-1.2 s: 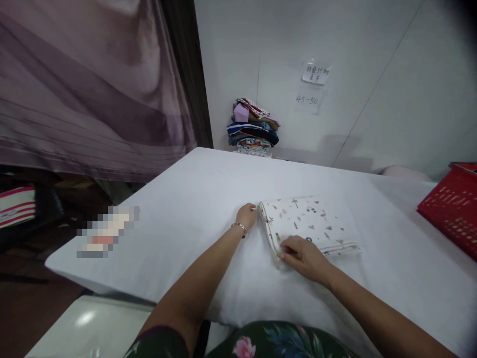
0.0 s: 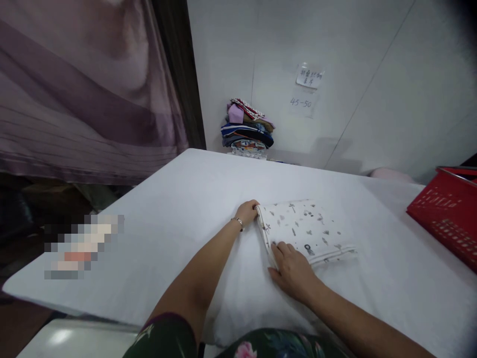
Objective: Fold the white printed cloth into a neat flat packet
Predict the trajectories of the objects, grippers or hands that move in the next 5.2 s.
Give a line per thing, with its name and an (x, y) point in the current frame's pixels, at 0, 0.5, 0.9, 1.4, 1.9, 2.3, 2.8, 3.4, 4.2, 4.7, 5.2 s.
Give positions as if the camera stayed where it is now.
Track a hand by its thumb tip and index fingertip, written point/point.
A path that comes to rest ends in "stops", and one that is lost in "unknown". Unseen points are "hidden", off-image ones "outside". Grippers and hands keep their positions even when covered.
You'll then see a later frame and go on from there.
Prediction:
left hand: (256, 212)/(261, 209) (258, 211)/(262, 209) (256, 211)/(260, 208) (260, 201)/(264, 194) (271, 208)/(270, 200) (272, 218)/(269, 205) (281, 243)/(277, 228) (288, 272)/(293, 259) (281, 276)/(282, 261) (282, 270)/(281, 267) (266, 242)/(255, 233)
right hand: (274, 268)/(270, 248) (280, 273)/(269, 254) (282, 267)/(270, 260) (273, 278)/(267, 250) (268, 298)/(258, 267) (307, 252)/(299, 236) (340, 231)/(339, 230) (352, 240)/(356, 251) (351, 242)/(355, 252) (349, 244)/(352, 250) (344, 238)/(348, 248)

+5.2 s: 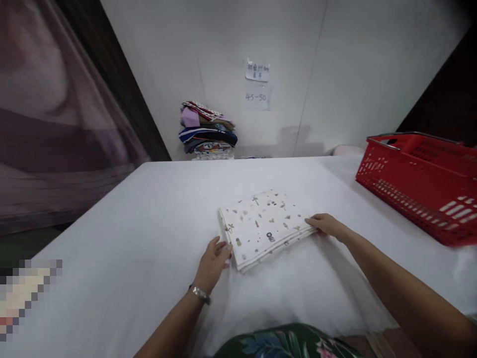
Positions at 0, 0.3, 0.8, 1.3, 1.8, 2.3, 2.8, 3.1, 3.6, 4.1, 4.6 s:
white printed cloth: (265, 226) (266, 226) (274, 231) (276, 231) (284, 221) stops
left hand: (230, 244)/(222, 237) (234, 238)/(231, 238) (257, 255)/(254, 260) (243, 216)/(238, 215) (250, 224)/(248, 224) (245, 233)/(250, 229) (243, 232)/(248, 230) (244, 233)/(248, 232) (247, 237)/(252, 229) stops
right hand: (305, 219)/(310, 227) (304, 219)/(309, 224) (312, 216)/(313, 211) (313, 214)/(313, 206) (299, 198)/(298, 197) (273, 242)/(271, 242) (275, 238)/(272, 241) (270, 245)/(270, 243) (273, 238)/(272, 240) (271, 240)/(270, 241) (272, 236)/(270, 237)

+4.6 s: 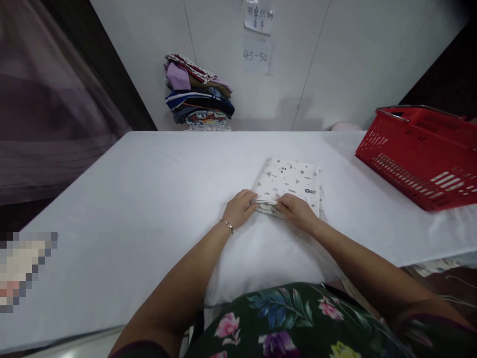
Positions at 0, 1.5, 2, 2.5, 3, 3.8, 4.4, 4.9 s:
left hand: (257, 204)/(258, 198) (252, 206)/(254, 203) (251, 205)/(256, 201) (248, 205)/(253, 204) (250, 205)/(254, 203) (281, 213)/(291, 212) (302, 222)/(307, 218) (320, 221)/(314, 220)
right hand: (278, 204)/(275, 206) (274, 212)/(272, 212) (303, 221)/(295, 213) (305, 228)/(301, 223) (310, 188)/(316, 193) (312, 193)/(319, 199) (320, 197)/(326, 201) (320, 203)/(329, 212)

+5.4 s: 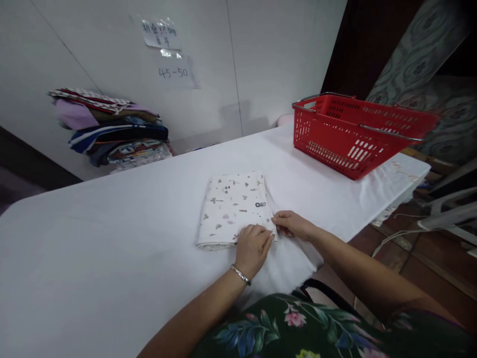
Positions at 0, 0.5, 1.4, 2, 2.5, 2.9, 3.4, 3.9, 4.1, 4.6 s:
white printed cloth: (236, 209) (234, 210) (234, 209) (234, 209) (235, 209) (236, 210) (239, 211) (240, 210) (223, 220) (222, 226)
left hand: (272, 236)/(273, 237) (275, 246)/(272, 236) (270, 242)/(270, 239) (270, 243)/(270, 240) (270, 244)/(270, 240) (271, 243)/(269, 243) (258, 231)/(257, 223) (209, 203)/(211, 210) (189, 220)/(192, 226) (208, 223)/(201, 212)
right hand: (271, 219)/(278, 226) (266, 217)/(274, 226) (260, 186)/(264, 190) (260, 182)/(263, 186) (260, 179)/(262, 184) (259, 178)/(262, 183) (263, 179)/(265, 183) (259, 178)/(260, 184) (241, 181)/(243, 186) (234, 186)/(238, 194)

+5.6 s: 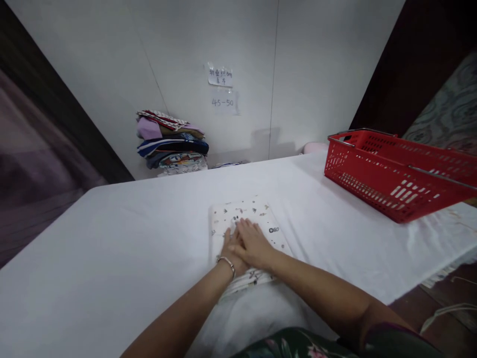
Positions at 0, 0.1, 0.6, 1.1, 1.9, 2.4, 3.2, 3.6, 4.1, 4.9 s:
left hand: (257, 244)/(255, 226) (258, 249)/(255, 229) (239, 231)/(230, 218) (239, 233)/(231, 220) (227, 211)/(221, 205) (226, 254)/(216, 239) (226, 293)/(224, 275) (223, 297)/(228, 278) (224, 298)/(224, 294) (247, 274)/(241, 252)
right hand: (230, 249)/(237, 223) (246, 237)/(253, 220) (250, 234)/(257, 216) (244, 208)/(255, 197) (248, 207)/(255, 199) (268, 258)/(267, 234) (293, 272)/(278, 263) (298, 270)/(281, 262) (296, 277)/(281, 260) (256, 244)/(263, 221)

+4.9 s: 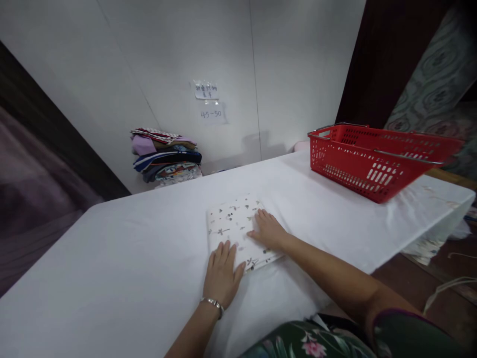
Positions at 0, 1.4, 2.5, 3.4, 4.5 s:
white printed cloth: (239, 233) (246, 239) (214, 156) (239, 237) (242, 243)
left hand: (243, 264)/(237, 245) (218, 203)/(221, 206) (185, 146)/(185, 138) (212, 294)/(230, 276) (250, 201)/(247, 207)
right hand: (249, 235)/(256, 216) (249, 199)/(250, 202) (246, 137)/(243, 131) (285, 250)/(272, 250) (267, 231)/(268, 236)

